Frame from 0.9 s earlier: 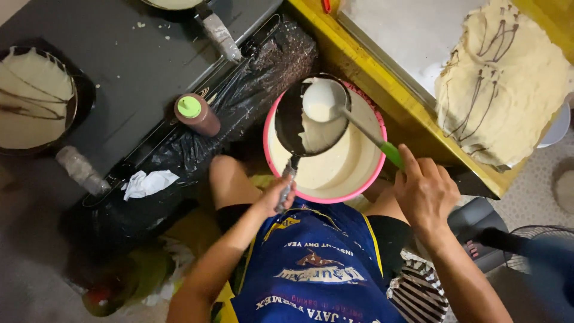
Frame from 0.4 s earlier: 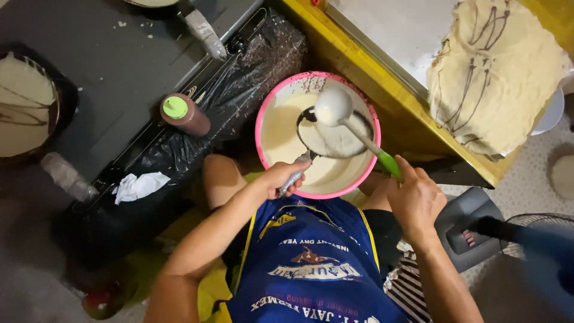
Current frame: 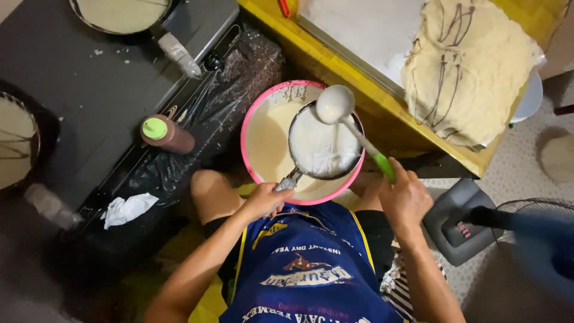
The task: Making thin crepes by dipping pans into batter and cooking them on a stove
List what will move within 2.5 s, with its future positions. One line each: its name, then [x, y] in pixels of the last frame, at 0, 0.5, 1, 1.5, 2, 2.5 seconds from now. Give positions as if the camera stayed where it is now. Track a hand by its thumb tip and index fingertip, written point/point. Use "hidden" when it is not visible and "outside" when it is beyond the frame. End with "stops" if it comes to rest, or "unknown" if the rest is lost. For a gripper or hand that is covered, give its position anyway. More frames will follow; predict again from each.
small black frying pan with wrapped handle: [325, 142] [300, 130] [301, 142] [284, 138] [206, 97] [6, 144]
metal ladle with green handle: [355, 131] [369, 141] [339, 178] [295, 182] [297, 202] [299, 234]
black frying pan with chocolate-drizzled crepe: [13, 141] [13, 141] [13, 141] [13, 141] outside [224, 41]
left hand: [294, 191]/[285, 200] [272, 181]/[256, 182] [260, 185]/[249, 188] [267, 191]/[263, 199] [194, 184]/[198, 186] [71, 192]/[96, 197]
right hand: [389, 179]/[392, 162] [395, 181]/[399, 168] [355, 192]/[354, 189] [282, 188]/[281, 179] outside [282, 150]/[263, 140]

